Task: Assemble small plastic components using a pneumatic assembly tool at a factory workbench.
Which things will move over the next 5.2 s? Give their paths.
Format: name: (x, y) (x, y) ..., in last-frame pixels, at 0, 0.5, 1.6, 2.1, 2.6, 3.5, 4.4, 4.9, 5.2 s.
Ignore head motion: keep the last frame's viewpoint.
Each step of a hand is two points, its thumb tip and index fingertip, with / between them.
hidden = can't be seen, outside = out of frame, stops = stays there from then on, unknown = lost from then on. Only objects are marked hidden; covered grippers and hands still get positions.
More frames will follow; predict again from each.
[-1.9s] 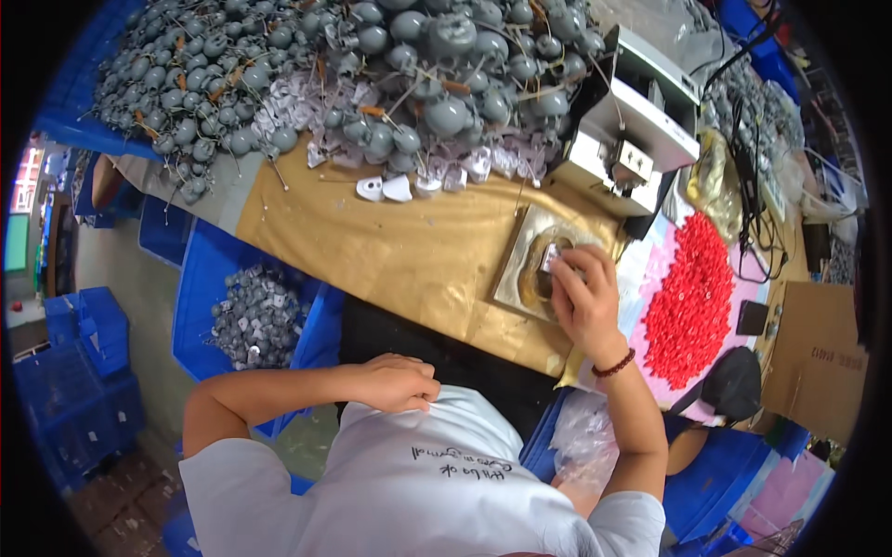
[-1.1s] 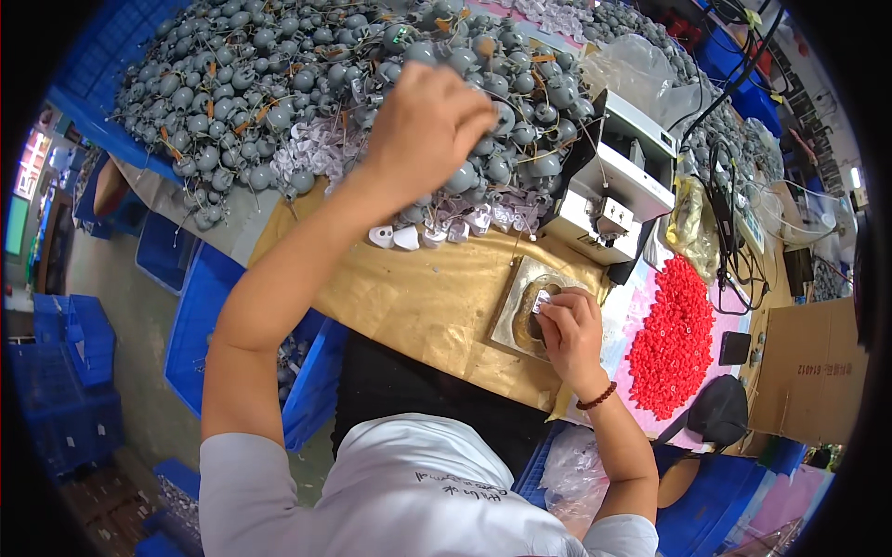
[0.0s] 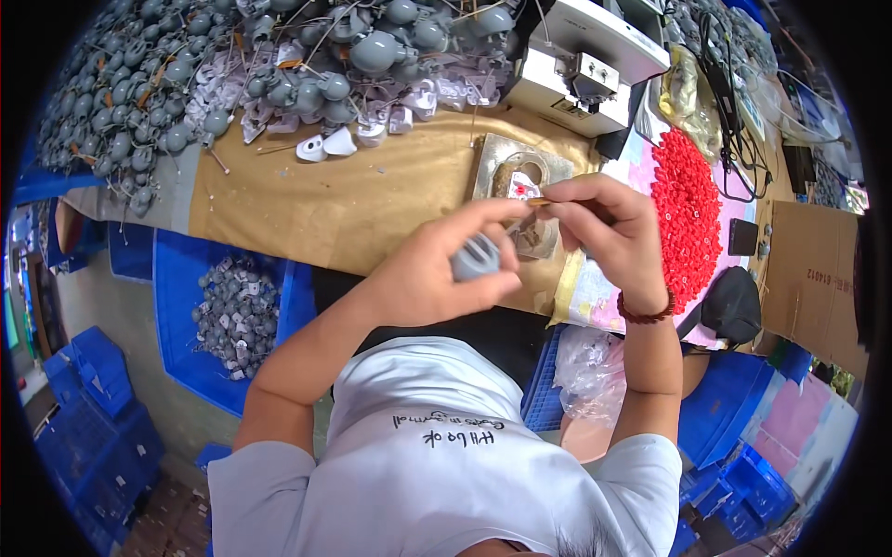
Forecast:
black electric screwdriver: (623, 123) (623, 123) (623, 123) (623, 123) (623, 123) (623, 123) (623, 123) (622, 111) (748, 130)
gray plastic ball assembly with strings: (477, 258) (489, 229) (542, 178) (544, 177) (544, 175) (530, 178) (539, 172) (529, 195) (528, 192)
left hand: (507, 278)/(514, 198) (504, 248)/(502, 201) (496, 221)/(521, 193) (496, 220)/(519, 195) (503, 213)/(516, 201) (492, 227)/(503, 215) (509, 210)/(529, 171) (516, 199)/(527, 173) (514, 204)/(521, 176)
right hand: (553, 216)/(538, 197) (536, 219)/(524, 196) (564, 186)/(568, 152) (557, 180)/(561, 150) (569, 180)/(565, 143) (518, 196)/(527, 183) (526, 186)/(540, 155) (617, 98)/(624, 95) (698, 106)/(730, 95)

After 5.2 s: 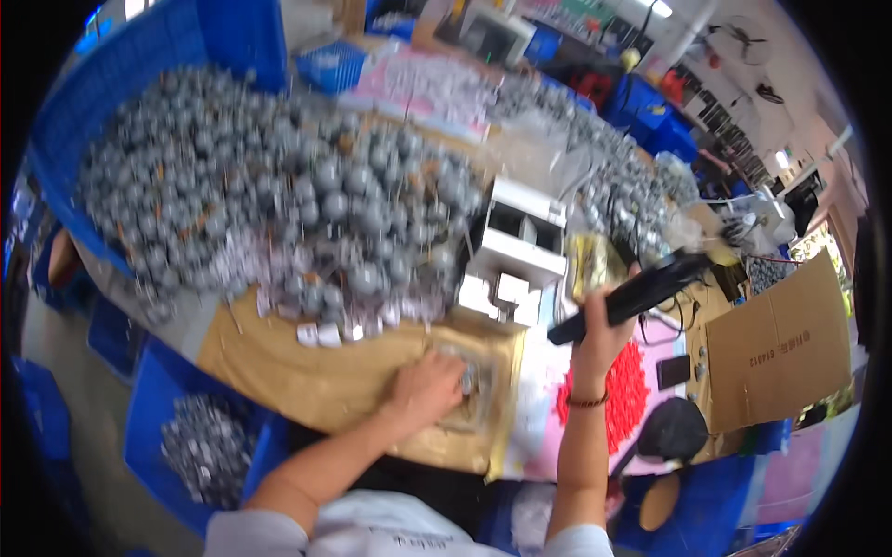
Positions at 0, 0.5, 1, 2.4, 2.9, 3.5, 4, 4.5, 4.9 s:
black electric screwdriver: (630, 297) (585, 238) (603, 247) (661, 230) (603, 238) (570, 294) (561, 337) (552, 366) (573, 331)
right hand: (588, 294)/(619, 272) (528, 248)/(557, 213) (541, 253)/(576, 221) (619, 205)/(651, 188) (543, 244)/(574, 209) (504, 315)/(529, 272) (480, 357)/(515, 303) (469, 373)/(508, 322) (502, 348)/(537, 302)

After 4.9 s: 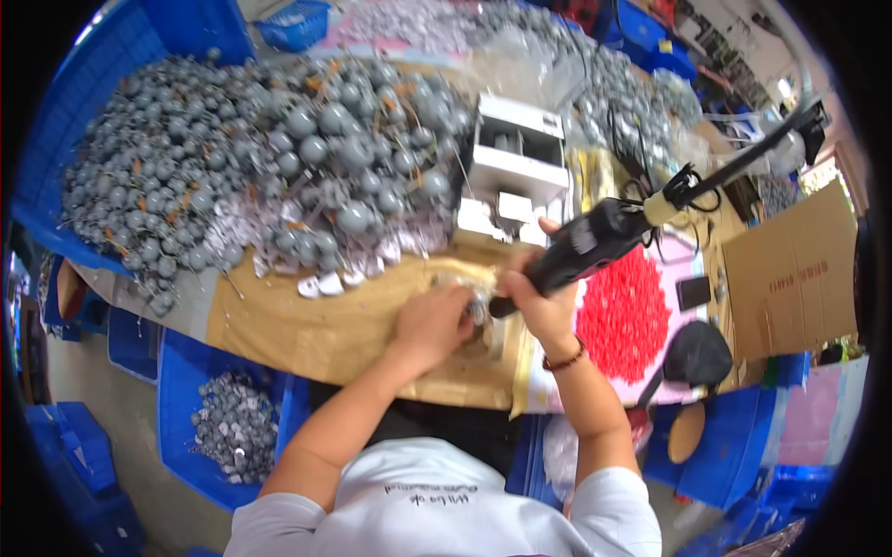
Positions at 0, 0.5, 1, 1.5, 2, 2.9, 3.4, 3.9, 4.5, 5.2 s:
black electric screwdriver: (583, 248) (553, 233) stops
gray plastic ball assembly with strings: (477, 305) (475, 306) (483, 302) (298, 400) hidden hidden hidden hidden hidden hidden
small white plastic shell: (475, 315) (472, 319) (386, 364) (295, 408) hidden hidden hidden hidden hidden hidden
small white plastic shell: (309, 287) (309, 287) (309, 287) (309, 287) (319, 293) (399, 329) (472, 311) stops
small white plastic shell: (330, 284) (330, 284) (330, 284) (330, 284) (330, 284) (330, 284) (330, 284) (352, 292) (353, 317) (465, 342)
tiny red plastic piece: hidden hidden hidden hidden hidden (600, 281) (508, 299) (470, 315) stops
left hand: (466, 323)/(466, 299) (469, 321)/(469, 297) (474, 319)/(478, 298) (313, 385)/(319, 367) (326, 299)/(317, 282) (403, 339)/(400, 329) (396, 320)/(384, 293) (337, 305)/(335, 277) (363, 328)/(351, 299) (436, 354)/(435, 320)
right hand: (508, 272)/(540, 219) (540, 270)/(546, 252) (501, 286)/(495, 283) (569, 285)/(567, 277) (602, 281)/(600, 273) (602, 283)/(602, 278) (520, 304)/(515, 293) (478, 323)/(475, 314) (477, 322)/(477, 303) (466, 350)/(455, 327)

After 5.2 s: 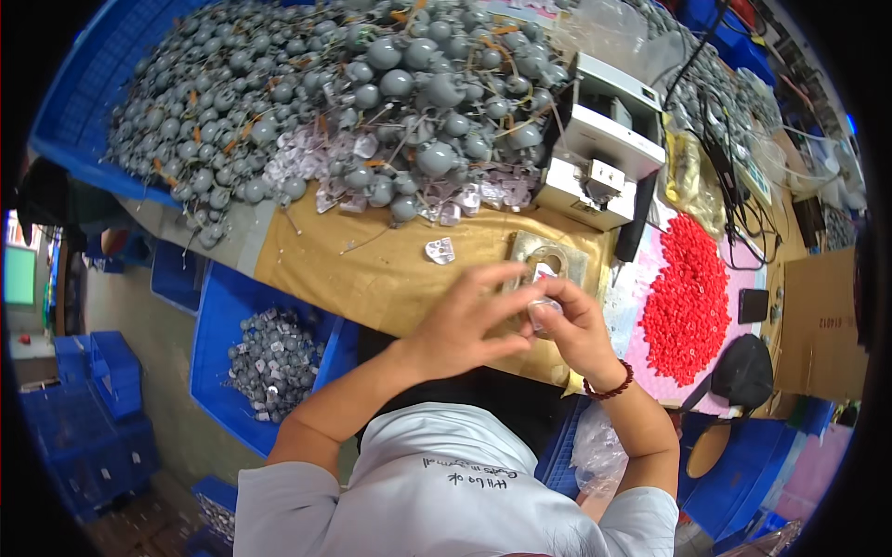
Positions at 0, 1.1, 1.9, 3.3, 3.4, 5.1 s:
gray plastic ball assembly with strings: hidden (437, 264) (402, 270) (514, 313) (514, 314) (560, 273)
small white plastic shell: (542, 312) (674, 231) hidden hidden hidden hidden
left hand: (508, 320)/(516, 283) (440, 221)/(468, 226) (415, 266)/(440, 259) (524, 324)/(530, 301) (525, 324)/(530, 301) (523, 304)/(543, 286)
right hand: (539, 320)/(531, 294) (687, 203)/(637, 196) outside (564, 307)/(556, 293) (562, 305)/(554, 290) (576, 276)/(570, 256)

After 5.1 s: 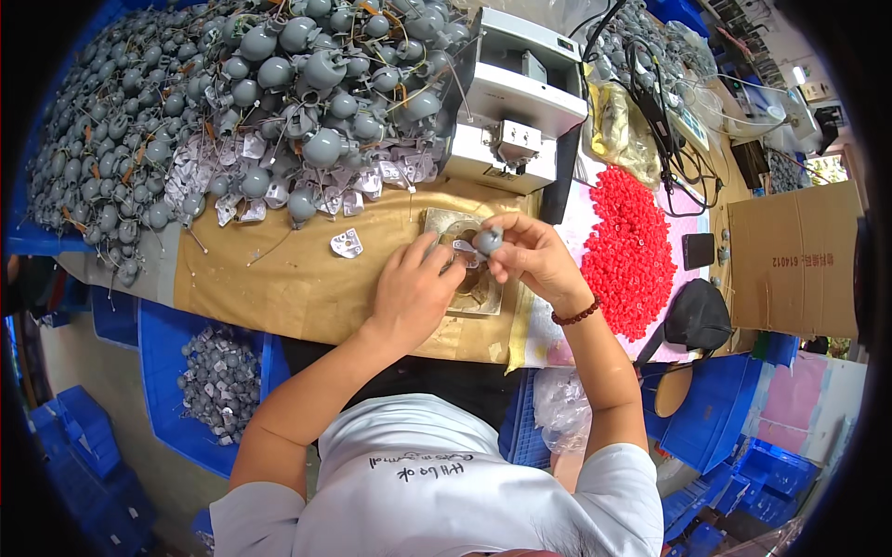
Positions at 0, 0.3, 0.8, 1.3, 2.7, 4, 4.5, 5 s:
black electric screwdriver: (562, 175) (562, 175) (562, 175) (564, 168) (595, 176) (579, 231) (567, 157) (567, 157)
gray plastic ball assembly with strings: (477, 246) (469, 245) (466, 241) (471, 245) (466, 247) (465, 249) (469, 251) (432, 268)
left hand: (442, 285)/(461, 263) (443, 284)/(457, 266) (448, 280)/(457, 261) (461, 265)/(467, 240) (461, 264)/(464, 240) (457, 264)/(461, 241) (457, 269)/(463, 243) (404, 290)/(415, 269)
right hand: (494, 249)/(484, 227) (471, 253)/(476, 237) (464, 256)/(480, 232) (557, 157)/(585, 139) (488, 208)/(513, 189) (475, 240)/(524, 177) (544, 200)/(552, 178) (469, 244)/(462, 237)

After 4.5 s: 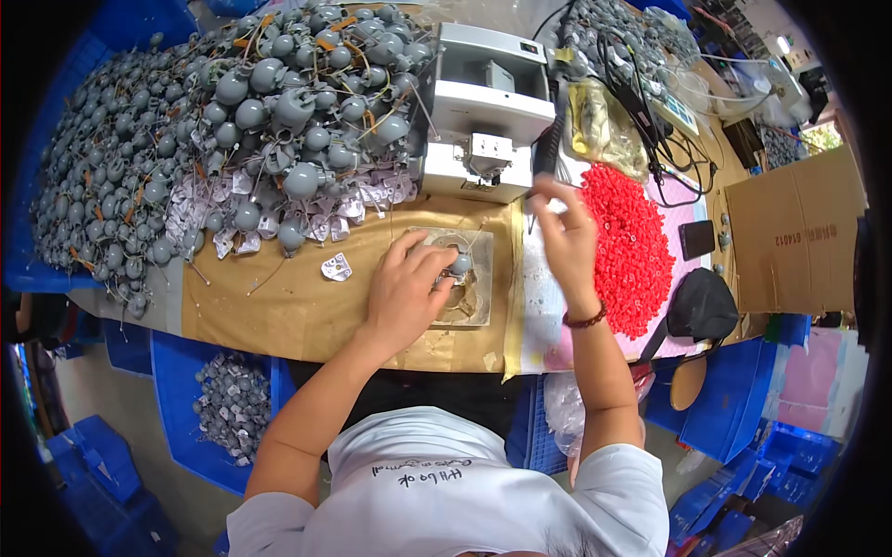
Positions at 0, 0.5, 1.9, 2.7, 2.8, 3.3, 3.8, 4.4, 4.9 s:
gray plastic ball assembly with strings: (457, 265) (421, 284) hidden hidden hidden hidden hidden hidden hidden
gray plastic ball assembly with strings: hidden hidden hidden hidden hidden (383, 40) (468, 235) (433, 318) (432, 320)
small white plastic shell: (336, 267) (336, 267) (422, 290) (452, 268) stops
left hand: (447, 282)/(450, 257) (396, 307)/(404, 286) (427, 306)/(420, 284) (359, 90)/(357, 78) (320, 36)/(314, 22) (346, 31)/(355, 20) (518, 172)/(585, 144) (435, 318)/(447, 277) (432, 331)/(442, 306)
right hand: (528, 207)/(536, 185) (454, 258)/(447, 252) (590, 247)/(590, 246) (465, 274)/(466, 268) (461, 277)/(460, 270) (458, 281)/(457, 275) (570, 192)/(583, 139) (488, 280)/(477, 266) (471, 291)/(459, 274)

